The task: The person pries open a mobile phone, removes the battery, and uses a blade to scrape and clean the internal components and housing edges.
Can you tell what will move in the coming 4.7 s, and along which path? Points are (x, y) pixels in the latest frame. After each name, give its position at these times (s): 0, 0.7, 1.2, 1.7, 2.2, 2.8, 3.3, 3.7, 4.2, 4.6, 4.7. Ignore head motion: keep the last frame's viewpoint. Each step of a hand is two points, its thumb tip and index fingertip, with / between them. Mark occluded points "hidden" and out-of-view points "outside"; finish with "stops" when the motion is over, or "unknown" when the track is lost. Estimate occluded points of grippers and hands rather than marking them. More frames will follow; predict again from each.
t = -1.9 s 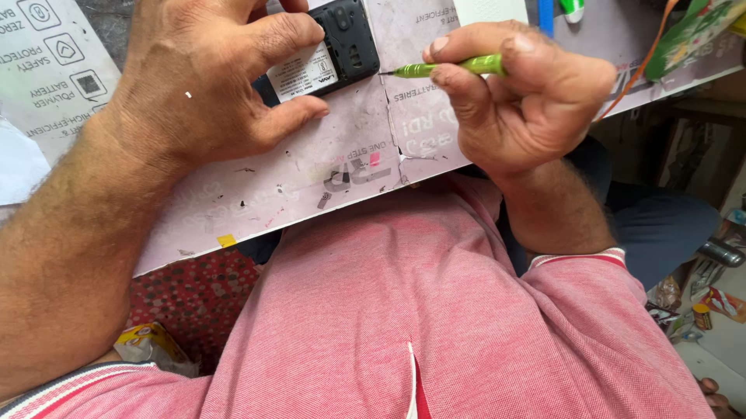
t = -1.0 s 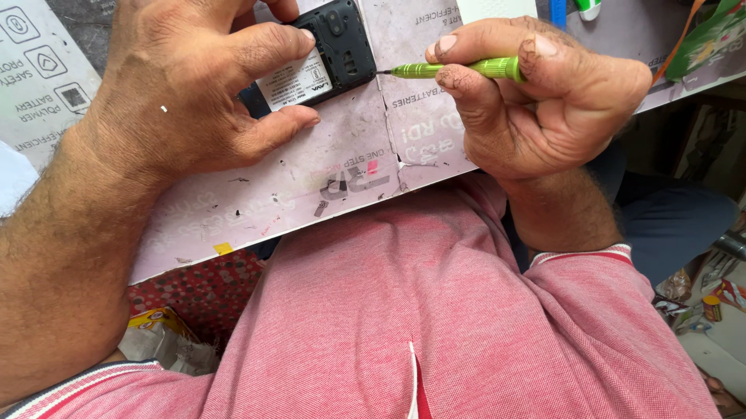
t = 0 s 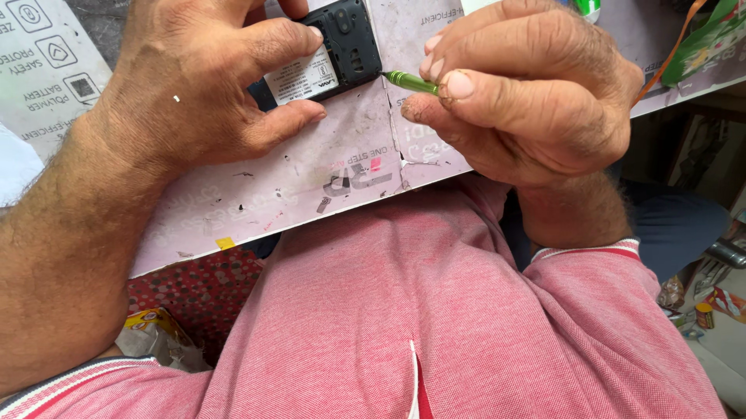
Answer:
green precision screwdriver: (420, 84) (428, 87) (392, 35) (396, 26) (393, 29) (392, 17) (393, 24) (383, 44) (381, 57) (388, 52) (382, 57)
left hand: (309, 119)/(305, 52) (327, 115)/(322, 56) (296, 86)/(286, 21) (293, 84)/(282, 19) (291, 81)/(286, 15) stops
right hand: (400, 98)/(450, 83) (407, 105)/(466, 81) (380, 57)/(431, 2) (381, 48)/outside (379, 46)/(427, 4) (387, 20)/outside (380, 39)/outside (376, 37)/outside (374, 62)/(397, 32) (378, 52)/(417, 17) (368, 54)/(406, 5)

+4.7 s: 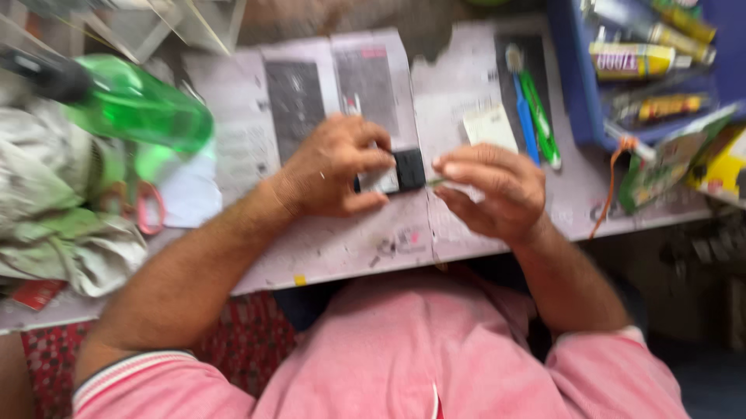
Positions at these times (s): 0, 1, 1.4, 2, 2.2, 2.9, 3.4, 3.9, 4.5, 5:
green precision screwdriver: (436, 182) (446, 186) (444, 189) (449, 186) stops
right hand: (429, 181)/(448, 161) (449, 188)/(456, 180) (446, 199)/(459, 186) (454, 185)/(461, 177) (452, 185)/(461, 177) (445, 204)/(463, 183) (448, 194)/(464, 181) (453, 193)/(461, 182) (459, 189)/(470, 177) (462, 189)/(469, 180)

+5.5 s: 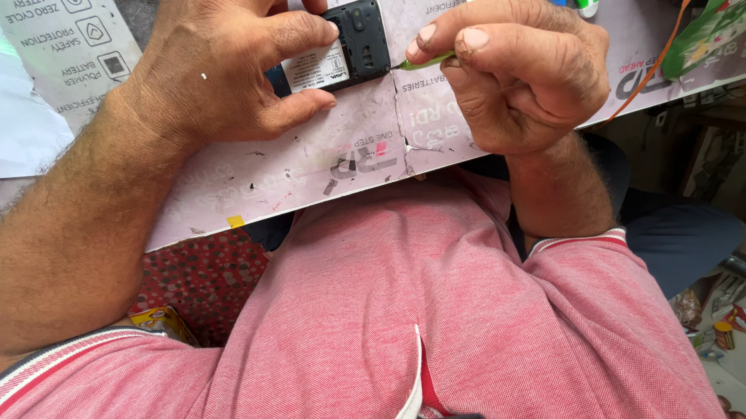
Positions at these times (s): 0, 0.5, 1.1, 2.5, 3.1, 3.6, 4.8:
green precision screwdriver: (434, 58) (436, 57) (432, 58) (427, 62) (505, 48) (417, 72) (498, 18)
right hand: (452, 53)/(473, 38) (454, 51)/(476, 35) (441, 65)/(465, 46) (431, 75)/(454, 45) (448, 48)/(469, 14) (394, 66)/(384, 33) (485, 21)/(505, 25)

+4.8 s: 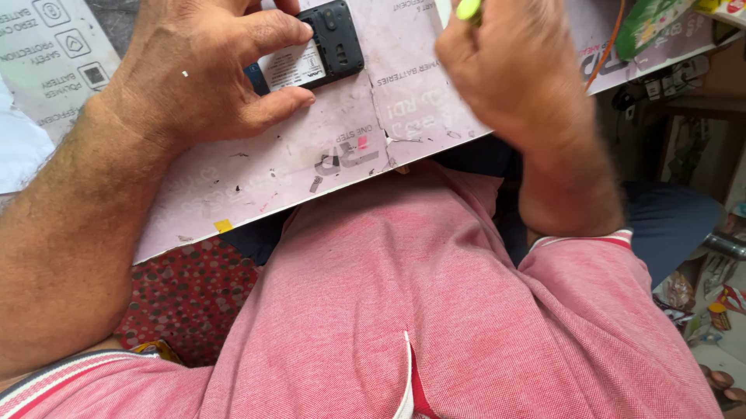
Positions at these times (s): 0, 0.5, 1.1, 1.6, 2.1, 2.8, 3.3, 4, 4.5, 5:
black mobile phone: (282, 62) (282, 62) (294, 69) (304, 81) (317, 88) (317, 84) (316, 85) (311, 100) (313, 99) (304, 97)
green precision screwdriver: (467, 9) (463, 3) outside (412, 1) (405, 21) (366, 38) (364, 38) (295, 57) stops
left hand: (299, 102)/(291, 44) (293, 104)/(293, 45) (280, 115)/(269, 31) (287, 144)/(268, 62) (288, 139)/(279, 87) (290, 142)/(280, 87) (288, 141)/(279, 88) (286, 148)/(282, 82) (280, 145)/(275, 76) (274, 145)/(265, 77)

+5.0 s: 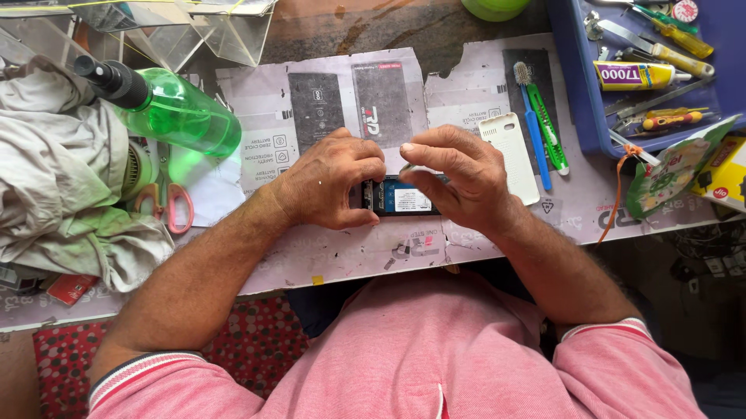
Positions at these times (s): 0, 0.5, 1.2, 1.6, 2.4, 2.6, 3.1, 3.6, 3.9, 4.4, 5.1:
right hand: (398, 178)/(404, 150) (405, 177)/(409, 151) (409, 175)/(414, 153) (415, 168)/(417, 151) (403, 175)/(404, 158) (402, 178)/(406, 159) (404, 175)/(406, 154) (408, 169)/(408, 154) (409, 169)/(409, 154) (403, 181)/(405, 163) (409, 175)/(404, 156)

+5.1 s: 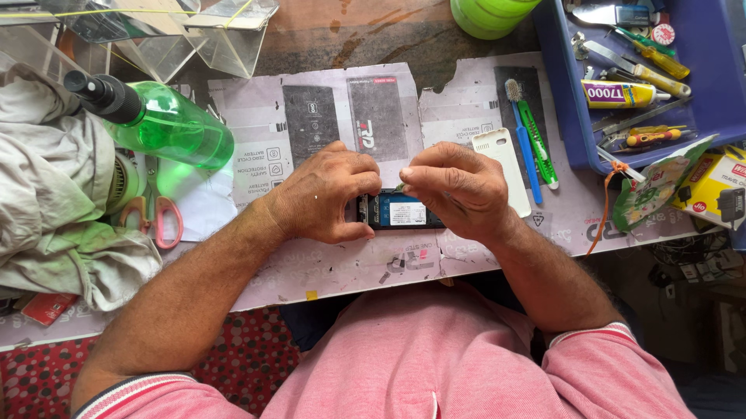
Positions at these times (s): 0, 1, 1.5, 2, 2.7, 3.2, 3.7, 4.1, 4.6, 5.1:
green precision screwdriver: (402, 186) (407, 185) (405, 194) (407, 197) (408, 195) (407, 196) (407, 197) (410, 195) (413, 192) (424, 187)
right hand: (405, 190)/(402, 172) (409, 190)/(408, 172) (410, 188)/(405, 176) (413, 202)/(415, 192) (414, 192)/(415, 186) (412, 197)/(411, 185) (407, 209)/(416, 193) (418, 191)/(416, 186) (420, 186)/(419, 179) (435, 177)/(451, 176)

